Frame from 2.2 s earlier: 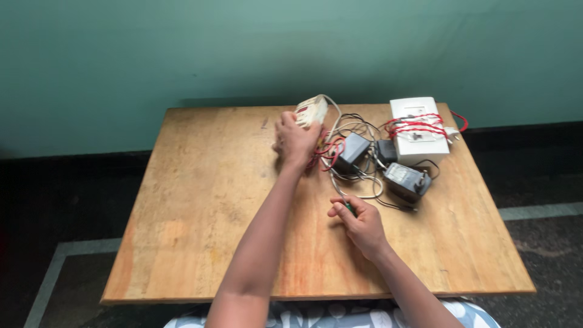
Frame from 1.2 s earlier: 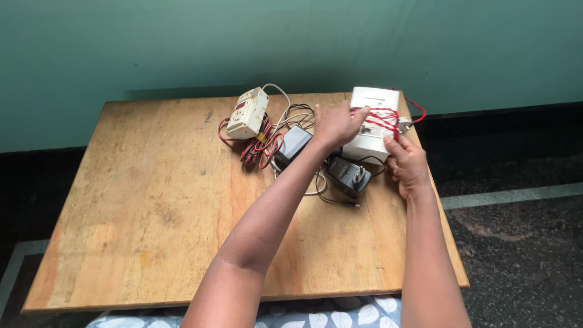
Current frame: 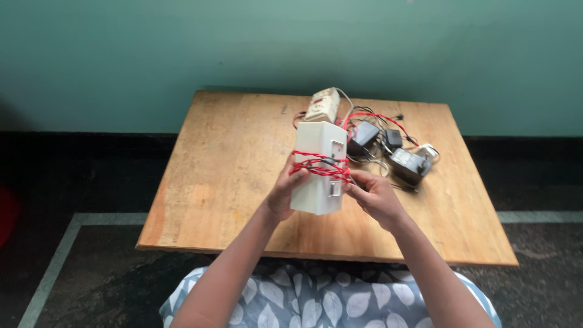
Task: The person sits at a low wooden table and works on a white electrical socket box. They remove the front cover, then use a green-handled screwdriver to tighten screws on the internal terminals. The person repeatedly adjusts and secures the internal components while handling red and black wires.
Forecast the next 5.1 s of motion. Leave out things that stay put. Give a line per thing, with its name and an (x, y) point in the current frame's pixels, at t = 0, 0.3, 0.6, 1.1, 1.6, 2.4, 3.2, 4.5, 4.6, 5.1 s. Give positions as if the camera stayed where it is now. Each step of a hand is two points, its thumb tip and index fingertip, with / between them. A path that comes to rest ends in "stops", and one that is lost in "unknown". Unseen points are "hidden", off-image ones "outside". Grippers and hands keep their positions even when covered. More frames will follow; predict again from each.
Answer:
white socket box: (319, 169) (321, 165) (331, 171) (341, 177) (334, 185) (321, 160) (294, 146) (325, 211) (320, 177) (325, 168)
green-handled screwdriver: hidden hidden (374, 191) (385, 196) (397, 202) (386, 186) (484, 159) (457, 152) (482, 147) hidden
red twisted cable with white plug: (326, 165) (327, 162) (338, 169) (345, 185) (393, 159) (422, 211) (427, 211) (426, 142) (440, 142) (444, 189)
left hand: (306, 170)/(313, 145) (309, 169)/(313, 139) (305, 165)/(336, 159) (324, 195)/(333, 159) (328, 217)/(325, 156) (327, 195)/(294, 137) (298, 185)/(266, 125) (304, 237)/(300, 145) (308, 217)/(291, 131) (314, 188)/(319, 148)
right hand: (346, 185)/(338, 178) (377, 178)/(373, 167) (364, 191)/(358, 163) (369, 191)/(369, 170) (370, 195)/(379, 174) (370, 183)/(370, 170) (466, 144)/(467, 128) (457, 119)/(450, 119) (477, 120)/(470, 122) (367, 175)/(383, 135)

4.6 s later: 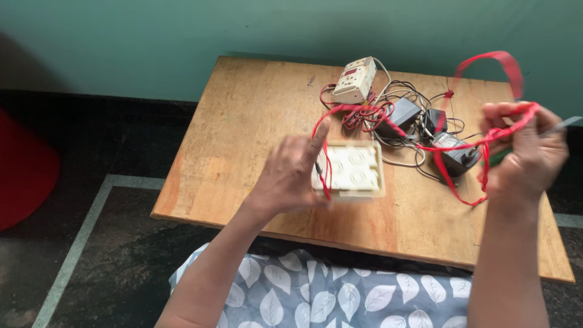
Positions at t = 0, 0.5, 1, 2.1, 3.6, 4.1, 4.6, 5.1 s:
white socket box: (344, 169) (350, 160) (316, 136) (341, 142) (351, 150) (349, 149) (343, 147) (339, 144)
white front cover frame: hidden hidden hidden (348, 141) (392, 154) (395, 171) (386, 150) (373, 183)
red twisted cable with white plug: (474, 138) (477, 187) (440, 186) (483, 191) stops
left hand: (329, 209)/(318, 121) (337, 181)/(346, 139) (310, 153)/(312, 124) (303, 142)/(353, 143) (346, 163)/(359, 161) (316, 157)/(348, 152) (311, 152)/(346, 149) (303, 151)/(343, 143)
right hand: (515, 117)/(508, 119) (393, 170)/(414, 128) (414, 192)/(420, 197) (362, 194)/(386, 137) (419, 155)/(395, 164) (428, 151)/(418, 163) (393, 177)/(404, 178) (434, 151)/(436, 158)

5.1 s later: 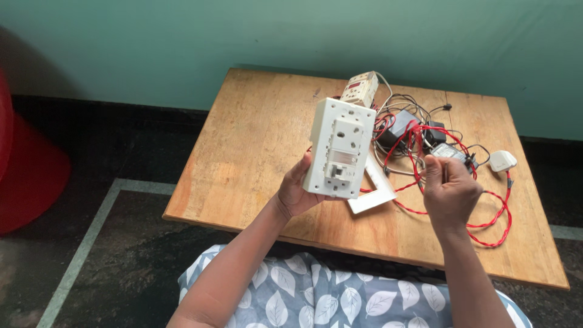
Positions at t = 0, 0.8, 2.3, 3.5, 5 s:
white socket box: (339, 149) (305, 128) (315, 129) (362, 164) (370, 177)
left hand: (304, 155)/(342, 148) (269, 139)/(310, 125) (278, 138)/(317, 125) (344, 176)/(349, 165) (347, 194)/(354, 168)
right hand: (429, 156)/(431, 163) (427, 167)/(429, 159) (351, 123)/(352, 121) (380, 185)/(379, 158) (381, 203)/(376, 183)

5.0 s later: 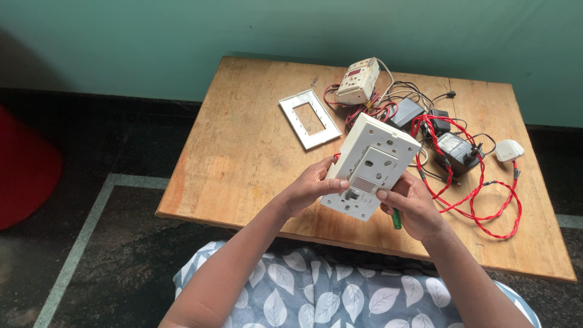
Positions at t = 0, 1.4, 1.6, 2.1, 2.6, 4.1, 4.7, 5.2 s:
white socket box: (369, 168) (343, 129) (356, 168) (361, 195) (361, 180) (362, 164) stops
green-handled screwdriver: (396, 216) hidden hidden (425, 179) (429, 170) (371, 188) (392, 169) (431, 154)
left hand: (345, 186)/(352, 159) (293, 133)/(320, 129) (315, 152)/(332, 155) (339, 178)/(347, 172) (338, 173)/(336, 150) (362, 185)/(365, 174) (353, 174)/(352, 164) (353, 192)/(330, 133)
right hand: (380, 194)/(375, 174) (392, 195)/(393, 176) (385, 175)/(392, 167) (416, 169)/(407, 139) (424, 160)/(429, 140) (375, 195)/(375, 187) (414, 173)/(416, 157) (452, 153)/(456, 147)

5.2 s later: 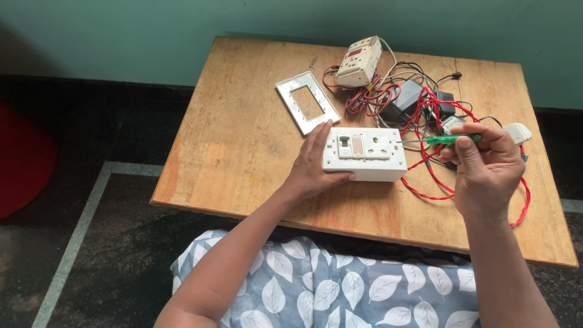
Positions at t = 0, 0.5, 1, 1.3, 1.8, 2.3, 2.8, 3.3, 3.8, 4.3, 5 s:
green-handled screwdriver: (437, 140) (431, 149) (436, 153) (434, 156) (429, 166) (418, 165) (418, 165) (427, 163) (438, 176) (438, 177) (464, 125)
left hand: (354, 180)/(330, 120) (360, 179)/(361, 151) (361, 181)/(359, 144) (360, 181)/(356, 154) (359, 188)/(361, 157) (357, 173)/(348, 128) (356, 154)/(357, 135) (357, 148)/(357, 139) (356, 144)/(358, 137) (358, 141)/(359, 132) (357, 140)/(359, 131)
right hand: (460, 139)/(464, 132) (451, 145)/(457, 134) (452, 150)/(456, 137) (450, 152)/(455, 140) (412, 158)/(416, 143) (390, 164)/(405, 140) (392, 162)/(405, 140) (402, 154)/(415, 134) (430, 170)/(428, 134) (433, 157)/(427, 134) (479, 109)/(480, 94)

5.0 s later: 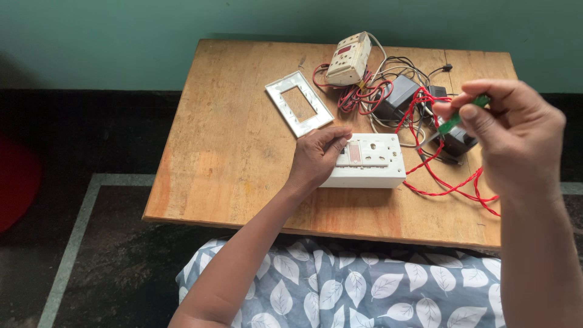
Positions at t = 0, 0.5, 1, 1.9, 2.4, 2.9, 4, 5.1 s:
green-handled screwdriver: (453, 123) (432, 134) (418, 139) (418, 137) (414, 136) (414, 139) (406, 139) (415, 138)
left hand: (347, 139)/(348, 130) (355, 162)/(341, 132) stops
right hand: (468, 106)/(468, 91) (440, 128)/(443, 115) (425, 133)/(425, 121) (421, 125)/(425, 114) (414, 124)/(421, 123) (432, 136)/(417, 119) (405, 131)/(421, 115) (415, 124)/(423, 113)

